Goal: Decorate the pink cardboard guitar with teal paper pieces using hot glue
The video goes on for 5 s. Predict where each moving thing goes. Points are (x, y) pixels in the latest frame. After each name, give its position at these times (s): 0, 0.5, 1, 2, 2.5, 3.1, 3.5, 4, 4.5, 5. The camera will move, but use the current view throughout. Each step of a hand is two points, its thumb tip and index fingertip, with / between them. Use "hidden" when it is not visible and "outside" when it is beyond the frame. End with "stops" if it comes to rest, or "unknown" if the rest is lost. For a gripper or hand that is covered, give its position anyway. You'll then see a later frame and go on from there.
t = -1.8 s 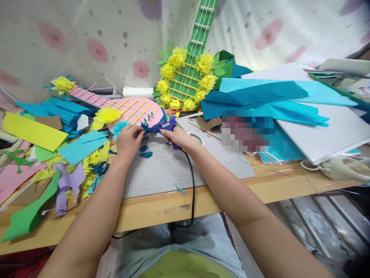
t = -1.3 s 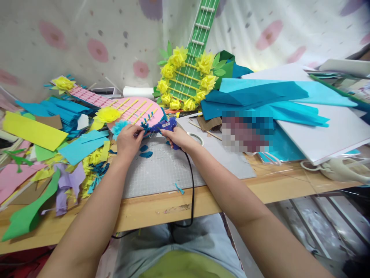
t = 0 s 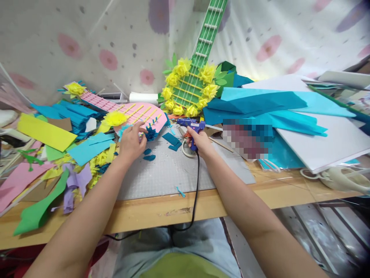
small teal paper leaf: (143, 128) (150, 124) hidden hidden hidden hidden hidden hidden hidden hidden
left hand: (143, 136)/(146, 123) (146, 134)/(153, 121) (147, 133)/(155, 121) (148, 134)/(155, 122) (149, 133)/(155, 122) (146, 131)/(154, 119) (137, 132)/(146, 119) (141, 135)/(152, 122) (139, 132)/(145, 110) (141, 132)/(141, 119)

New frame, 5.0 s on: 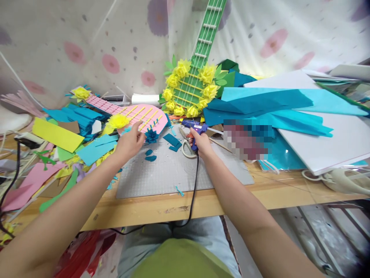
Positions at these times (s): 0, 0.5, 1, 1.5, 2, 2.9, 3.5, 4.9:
blue hot glue gun: (197, 127) (196, 127) (196, 127) (196, 128) (198, 125) (196, 126) (195, 126) (177, 137)
left hand: (143, 134)/(142, 122) (148, 137)/(151, 123) (148, 141)/(151, 124) (141, 140)/(136, 121) (139, 147)/(137, 125) (147, 149)/(148, 146) (151, 153)/(149, 153) (146, 152)/(146, 148)
right hand: (189, 127)/(190, 135) (190, 127)/(189, 135) (190, 127)/(188, 135) (189, 126)/(190, 135) (191, 128)/(193, 133) (190, 131)/(194, 134) (190, 130)/(193, 132) (173, 142)/(175, 141)

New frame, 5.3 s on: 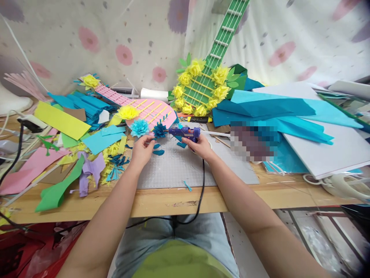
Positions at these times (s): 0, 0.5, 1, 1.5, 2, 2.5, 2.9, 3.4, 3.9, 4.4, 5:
blue hot glue gun: (188, 133) (183, 139) (183, 138) (182, 139) (199, 125) (207, 127) stops
small teal paper leaf: (153, 139) (157, 141) (158, 141) (159, 142) (159, 141) (142, 134) (133, 128) (135, 124) (134, 125) (136, 126) (137, 127)
left hand: (154, 141)/(155, 139) (159, 143)/(157, 141) (160, 143)/(158, 142) (162, 144)/(159, 143) (159, 142)/(160, 140) (145, 133)/(144, 130) (142, 129)/(133, 125) (141, 128)/(132, 122) (139, 128)/(130, 122) (140, 129)/(133, 123) (142, 129)/(136, 125)
right hand: (181, 139)/(182, 137) (178, 144)/(177, 140) (178, 144)/(177, 141) (177, 144)/(177, 140) (192, 130)/(193, 130) (200, 131)/(205, 130) (202, 133)/(209, 132) (167, 131)/(170, 132) (155, 136)/(150, 124) (155, 135)/(149, 121) (154, 136)/(149, 125)

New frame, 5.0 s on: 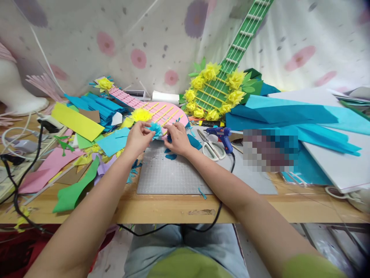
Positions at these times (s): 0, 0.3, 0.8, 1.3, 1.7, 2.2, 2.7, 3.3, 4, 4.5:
small teal paper leaf: (151, 130) (154, 130) (157, 131) (158, 131) (167, 133) stops
left hand: (156, 133)/(151, 127) (158, 134)/(153, 128) (159, 134)/(155, 129) (160, 134)/(156, 129) (163, 138)/(163, 133) (164, 138)/(163, 132) (164, 138)/(163, 131) (166, 137)/(164, 130) stops
right hand: (166, 139)/(162, 128) (170, 137)/(162, 127) (170, 137)/(161, 128) (170, 138)/(163, 129) (174, 137)/(167, 129) stops

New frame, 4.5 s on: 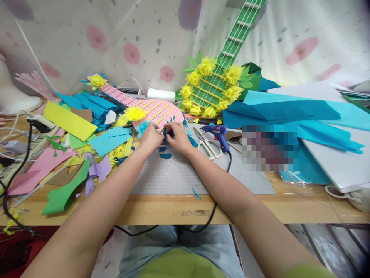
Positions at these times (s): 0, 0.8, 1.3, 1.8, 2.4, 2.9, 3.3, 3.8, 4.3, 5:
blue hot glue gun: (217, 130) (217, 130) (217, 130) (217, 130) (217, 130) (217, 130) (225, 123) (194, 142) (191, 145) (190, 145)
left hand: (162, 137)/(158, 128) (166, 135)/(158, 128) (161, 131)/(155, 126) (162, 149)/(161, 148) (160, 146)/(157, 147) (163, 147)/(160, 145) (165, 149)/(162, 146) (167, 148)/(163, 144) (166, 147)/(156, 141) (166, 148)/(157, 141)
right hand: (169, 136)/(163, 128) (175, 135)/(168, 125) (178, 134)/(170, 125) (190, 136)/(186, 132) (214, 150)/(223, 152) (210, 135)/(215, 135) (215, 128)/(214, 131) (188, 148)/(188, 146) (186, 150)/(186, 146) (185, 151)/(184, 147)

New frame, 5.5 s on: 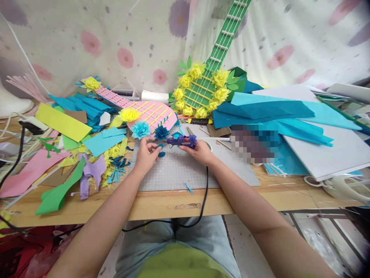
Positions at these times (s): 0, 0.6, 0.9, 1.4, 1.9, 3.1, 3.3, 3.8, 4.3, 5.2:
blue hot glue gun: (185, 141) (207, 128) stops
small teal paper leaf: (160, 144) (158, 144) (154, 140) (152, 132) (167, 132) (179, 128) (179, 127) (179, 128) (165, 129) (163, 132)
left hand: (162, 147)/(153, 141) (160, 146)/(158, 144) (154, 142)/(152, 141) (155, 136)/(147, 121) (164, 143)/(169, 122) (165, 125)/(167, 122) (171, 139)/(175, 133) (165, 133)/(166, 135) (162, 135)/(164, 137) (161, 136)/(163, 136)
right hand: (180, 146)/(181, 143) (201, 131)/(206, 132) (202, 132)/(208, 132) (193, 140)/(201, 140) (172, 142)/(171, 135) (181, 131)/(181, 130) (184, 130)/(183, 129) (181, 130)/(181, 129) (169, 129)/(167, 127) (167, 131)/(165, 130)

